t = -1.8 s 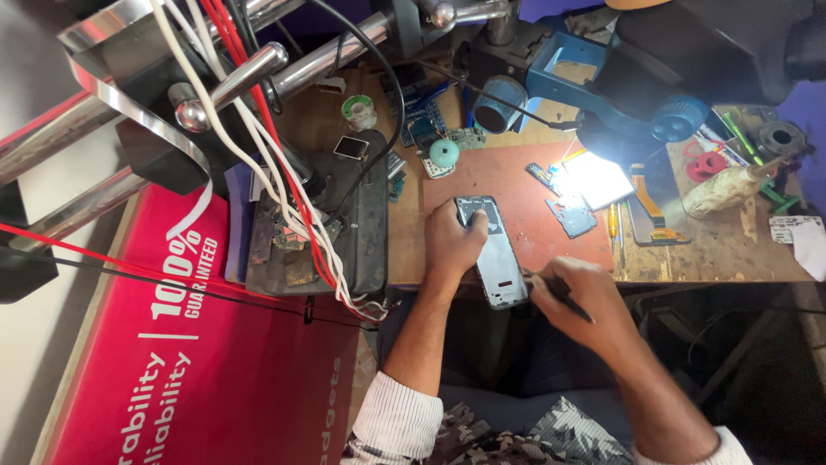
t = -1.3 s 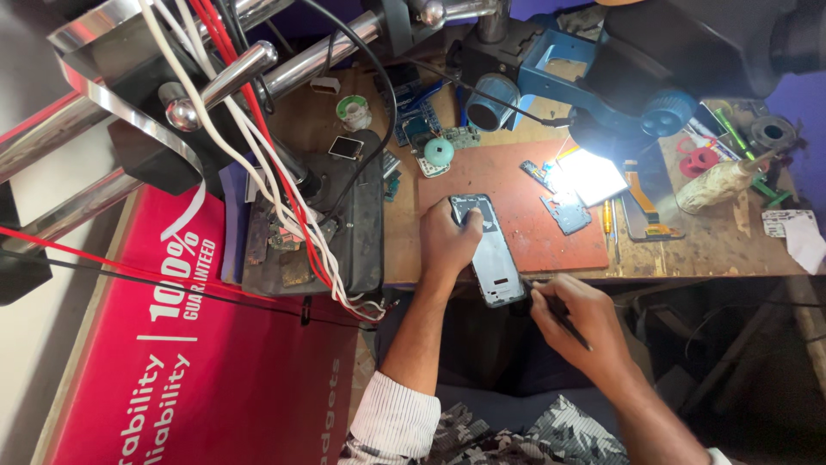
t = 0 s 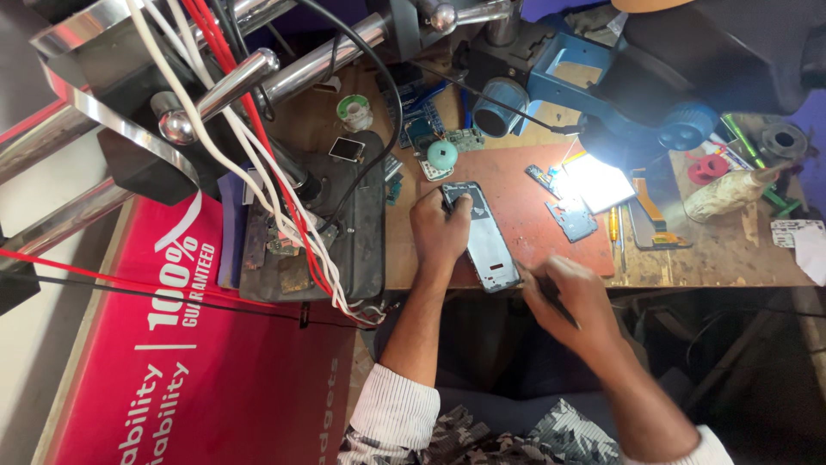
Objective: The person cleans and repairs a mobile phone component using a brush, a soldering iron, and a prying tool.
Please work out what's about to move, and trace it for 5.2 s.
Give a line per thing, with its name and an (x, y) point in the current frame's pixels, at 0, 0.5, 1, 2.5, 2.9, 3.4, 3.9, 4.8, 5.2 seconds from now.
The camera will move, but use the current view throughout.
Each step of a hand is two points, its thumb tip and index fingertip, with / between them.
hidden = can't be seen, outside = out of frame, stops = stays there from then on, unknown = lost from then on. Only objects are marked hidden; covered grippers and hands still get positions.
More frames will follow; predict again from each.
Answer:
black tweezers: (551, 296) (562, 315) (513, 229) (507, 225) (533, 277) (561, 314) (512, 225) (569, 315) (518, 221)
right hand: (524, 278)/(536, 279) (537, 297)/(547, 296) (494, 221)/(505, 220) (489, 218)/(497, 215) (517, 267)/(523, 267) (539, 300)/(545, 296) (492, 222)/(502, 222) (547, 304)/(550, 297) (498, 218)/(505, 213)

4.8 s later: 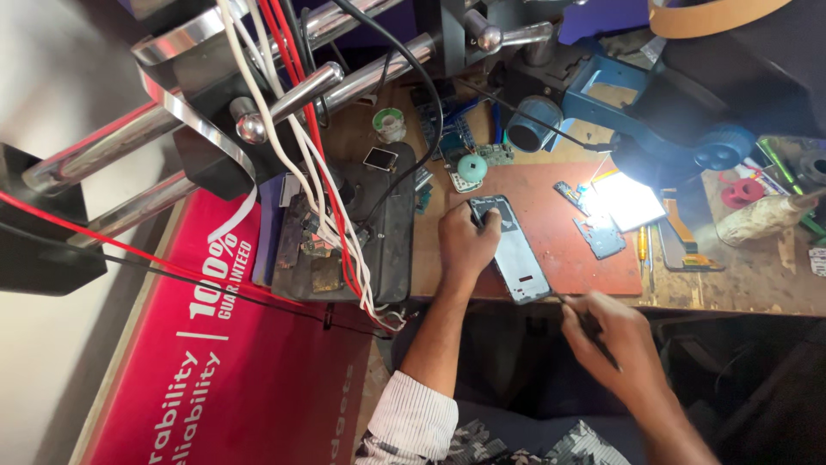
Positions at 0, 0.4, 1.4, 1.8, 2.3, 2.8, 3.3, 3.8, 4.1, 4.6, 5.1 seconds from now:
black tweezers: (590, 329) (542, 237) (543, 226) (540, 225) (557, 234) (541, 221) (545, 220) (540, 223) (538, 225) (539, 219) (541, 218)
right hand: (568, 318)/(572, 312) (523, 232)/(530, 228) (520, 210)/(523, 208) (520, 212)/(520, 208) (528, 232)/(538, 237) (520, 215)/(521, 212) (522, 204)/(520, 201) (521, 209)/(523, 206) (515, 213)/(513, 209) (521, 217)/(524, 213) (522, 211)/(526, 212)

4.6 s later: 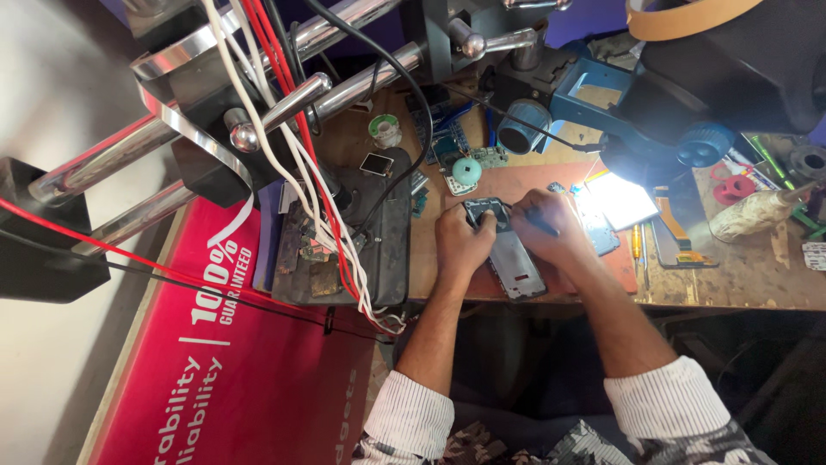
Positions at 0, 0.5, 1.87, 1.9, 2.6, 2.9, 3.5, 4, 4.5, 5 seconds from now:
silver and black phone frame: (505, 249) (503, 250) (502, 249) (502, 249) (494, 245) (478, 237) (477, 233) (494, 252) (495, 253) (486, 247)
black tweezers: (533, 218) (535, 217) (537, 221) (538, 221) (597, 313) (584, 264) (580, 268) (590, 277) (574, 270) (572, 275)
left hand: (490, 211)/(481, 213) (489, 211)/(480, 216) (486, 211)/(480, 217) (486, 211)/(480, 218) (473, 210)/(472, 207) (469, 214)/(447, 198) (491, 240)/(451, 186) (507, 263)/(487, 221) (509, 264)/(488, 226) (499, 260)/(478, 219)
right hand: (515, 216)/(518, 213) (517, 211)/(520, 212) (514, 220)/(526, 224) (513, 223)/(528, 227) (567, 292)/(574, 297) (561, 247)/(569, 241) (562, 257)/(569, 245) (568, 260)/(568, 249) (553, 258)/(551, 245) (544, 260)/(548, 257)

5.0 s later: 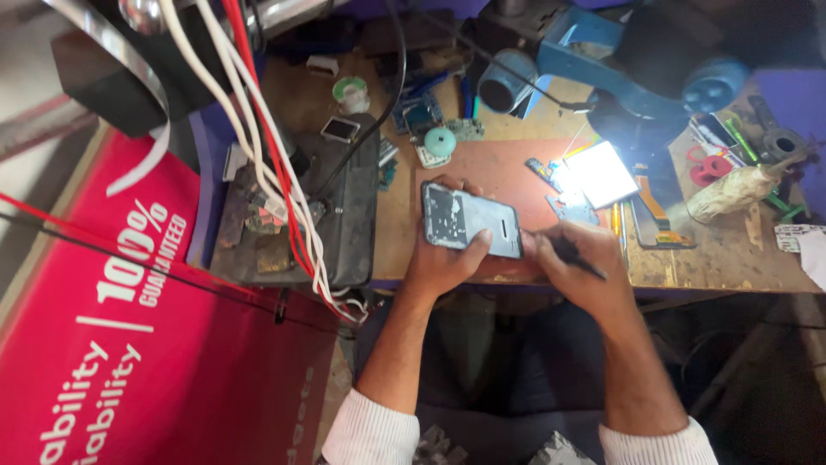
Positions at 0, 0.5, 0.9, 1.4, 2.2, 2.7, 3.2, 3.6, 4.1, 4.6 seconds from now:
silver and black phone frame: (471, 221) (469, 222) (466, 224) (494, 216) (489, 223) (484, 223) stops
black tweezers: (568, 253) (572, 253) (587, 281) (582, 260) (544, 189) (531, 188) (530, 191) (529, 199) (551, 250) (590, 302)
left hand: (485, 236)/(462, 188) (484, 234)/(462, 189) (484, 238)/(457, 191) (481, 263)/(467, 188) (483, 201)/(468, 147) (477, 201)/(464, 150) (477, 199)/(463, 150) (476, 197)/(463, 151) (475, 202)/(462, 153) (473, 203)/(457, 151)
right hand: (536, 237)/(540, 234) (541, 244)/(538, 238) (551, 267)/(544, 256) (551, 242)/(549, 222) (522, 190)/(520, 176) (509, 182)/(504, 172) (507, 182)/(503, 175) (506, 195)/(504, 185) (526, 245)/(516, 230) (553, 287)/(546, 271)

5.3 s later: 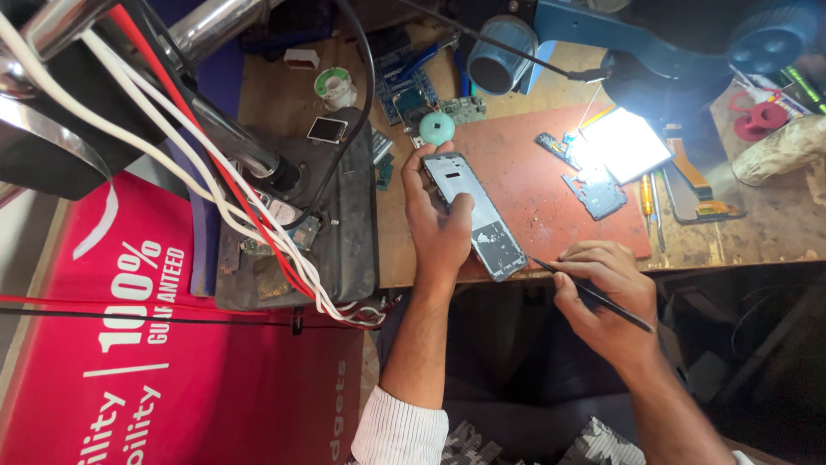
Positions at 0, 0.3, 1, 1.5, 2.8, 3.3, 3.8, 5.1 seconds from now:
black tweezers: (592, 294) (588, 292) (565, 282) (569, 284) (508, 172) (514, 175) (523, 176) (590, 272)
left hand: (462, 195)/(432, 143) (461, 196)/(431, 144) (461, 193)/(427, 146) (460, 194)/(428, 144) (466, 191)/(443, 145) (467, 191)/(442, 145) (463, 192)/(441, 143) (474, 213)/(435, 170)
right hand: (559, 276)/(561, 266) (555, 276)/(555, 267) (538, 263)/(543, 263) (540, 265)/(548, 270) (475, 165)/(480, 160) (482, 168)/(485, 163) (498, 174)/(499, 172) (556, 251)/(559, 247)

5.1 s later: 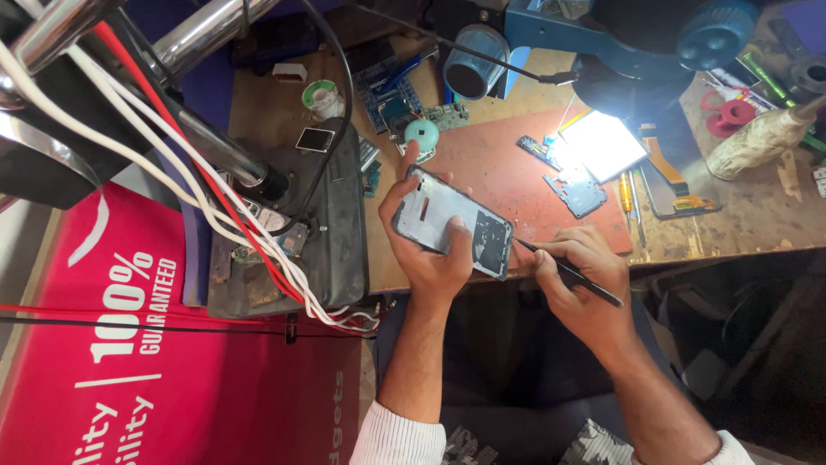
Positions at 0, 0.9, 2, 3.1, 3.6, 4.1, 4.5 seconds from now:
silver and black phone frame: (453, 223) (462, 211) (480, 198) (472, 197) (474, 196) (476, 215) (473, 217)
black tweezers: (570, 271) (715, 291) (789, 154) stops
beige crusted tool with metal tip: (762, 149) (762, 149) (681, 286) (596, 299) (598, 301) (613, 307) (607, 316)
left hand: (458, 218)/(417, 178) (457, 206)/(410, 167) (503, 227)/(440, 166) (498, 227)/(433, 166) (498, 227)/(432, 165) (479, 221)/(432, 164) (475, 225)/(436, 165)
right hand: (540, 253)/(542, 249) (685, 247)/(685, 233) (660, 295)/(703, 256) (585, 313)/(604, 264) (586, 315)/(605, 266) (596, 320)/(619, 270) (591, 328)/(607, 280)

